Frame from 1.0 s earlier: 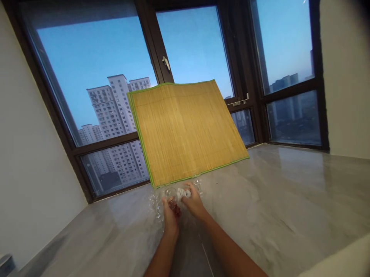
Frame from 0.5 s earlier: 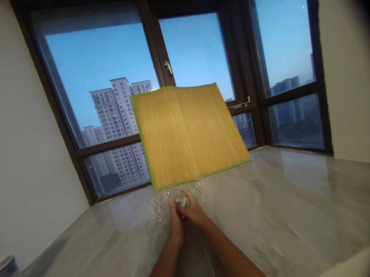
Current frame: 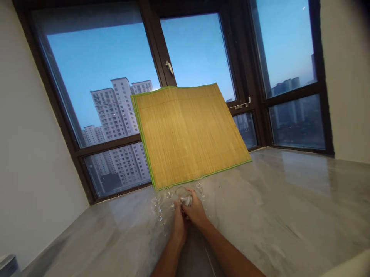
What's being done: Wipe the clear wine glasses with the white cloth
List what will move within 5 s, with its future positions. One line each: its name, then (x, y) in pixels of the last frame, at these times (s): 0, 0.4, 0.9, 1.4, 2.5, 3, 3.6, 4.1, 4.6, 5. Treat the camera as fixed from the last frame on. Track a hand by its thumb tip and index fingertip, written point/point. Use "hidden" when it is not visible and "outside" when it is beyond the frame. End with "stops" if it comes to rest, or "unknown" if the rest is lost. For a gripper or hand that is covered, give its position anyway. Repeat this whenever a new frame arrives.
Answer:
white cloth: (186, 201) (187, 202) (196, 198) (201, 196) (202, 193) (205, 194) (202, 187) (184, 198) (185, 196) (188, 193)
clear wine glass: (182, 198) (183, 198) (167, 202) (148, 209) (150, 208) (155, 206) (165, 199) (178, 201) (180, 202) (183, 203)
left hand: (178, 199)/(185, 195) (180, 200)/(192, 201) (175, 202)/(168, 195) (159, 201)/(140, 201) (158, 204)/(145, 206) (162, 205)/(151, 204) (170, 203)/(165, 195) (178, 206)/(174, 196) (178, 210)/(178, 197) (180, 215)/(183, 199)
right hand: (183, 202)/(186, 190) (185, 203)/(187, 194) (196, 202)/(199, 193) (202, 201)/(205, 190) (204, 195)/(205, 189) (204, 200)/(210, 189) (200, 192)/(204, 178) (185, 202)/(183, 186) (188, 198)/(185, 185) (191, 196)/(189, 184)

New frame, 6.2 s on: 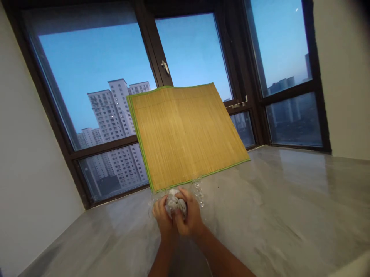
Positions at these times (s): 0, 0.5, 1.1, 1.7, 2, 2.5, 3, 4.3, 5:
left hand: (170, 206)/(167, 197) (169, 205)/(165, 197) (173, 208)/(170, 197) (168, 210)/(169, 198) (169, 209)/(169, 199) (169, 208)/(164, 201) (172, 207)/(167, 199) (171, 212)/(173, 199) (167, 214)/(168, 201)
right hand: (178, 210)/(180, 189) (177, 214)/(182, 190) (179, 211)/(175, 192) (182, 202)/(183, 187) (181, 203)/(181, 188) (177, 208)/(175, 191) (180, 203)/(184, 187) (183, 198)/(181, 191) (179, 217)/(172, 193)

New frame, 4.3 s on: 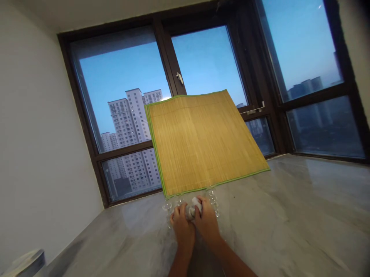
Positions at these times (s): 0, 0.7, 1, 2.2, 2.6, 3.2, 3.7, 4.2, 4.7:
white cloth: (194, 208) (187, 212) (188, 214) (205, 184) (249, 188) (237, 196) (236, 197) (238, 198) (239, 197)
clear wine glass: (189, 211) (185, 211) (187, 214) (187, 210) (199, 212) (213, 218) (213, 218) (216, 218) (216, 217)
left hand: (185, 218)/(187, 205) (181, 220)/(182, 206) (186, 218)/(187, 208) (194, 212)/(183, 205) (206, 219)/(198, 209) (218, 221)/(210, 211) (221, 237)/(220, 224) (225, 236)/(225, 221) (227, 237)/(226, 221)
right hand: (198, 205)/(196, 198) (194, 224)/(187, 199) (196, 226)/(186, 200) (208, 180)/(214, 171) (250, 189)/(253, 180) (240, 193)/(245, 183) (239, 194)/(242, 185) (240, 195)/(243, 187) (242, 194)/(245, 188)

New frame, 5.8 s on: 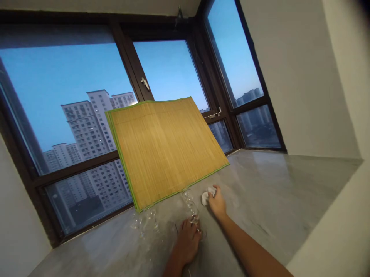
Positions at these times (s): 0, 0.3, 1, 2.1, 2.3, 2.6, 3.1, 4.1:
white cloth: (208, 195) (209, 195) (209, 195) (210, 198) (210, 193) (216, 177) (149, 227) (165, 224)
clear wine glass: (138, 225) (138, 225) (138, 225) (136, 242) (143, 234) (152, 222) (148, 230) (157, 226)
left hand: (199, 233)/(201, 221) (200, 233)/(201, 223) (162, 216)/(165, 222) (141, 234)/(139, 233) unknown

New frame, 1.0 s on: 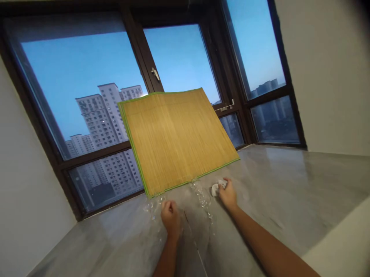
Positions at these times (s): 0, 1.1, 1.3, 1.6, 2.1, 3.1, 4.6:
white cloth: (219, 187) (219, 190) (219, 186) (228, 170) (161, 210) (175, 210) (171, 214)
clear wine glass: (150, 209) (148, 223) (154, 216) (163, 207) (158, 214) (167, 212) (166, 216)
left hand: (172, 203)/(175, 208) (153, 217)/(150, 216) unknown
right hand: (221, 185)/(224, 180) (220, 185)/(224, 180) (222, 183)/(225, 178) (229, 171)/(240, 164) (160, 217)/(156, 208) (180, 210)/(180, 195) (172, 217)/(173, 198)

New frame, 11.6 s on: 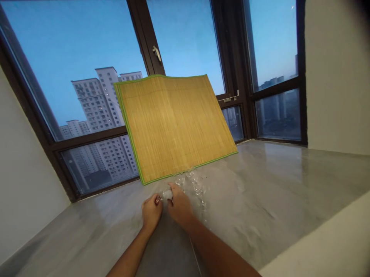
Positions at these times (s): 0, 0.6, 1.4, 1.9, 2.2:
left hand: (161, 200)/(162, 202) (163, 205)/(169, 201) (158, 203)/(163, 198) stops
right hand: (171, 201)/(169, 184) (178, 194)/(175, 182) (170, 205)/(168, 187) (178, 199)/(175, 182) (174, 201)/(171, 186)

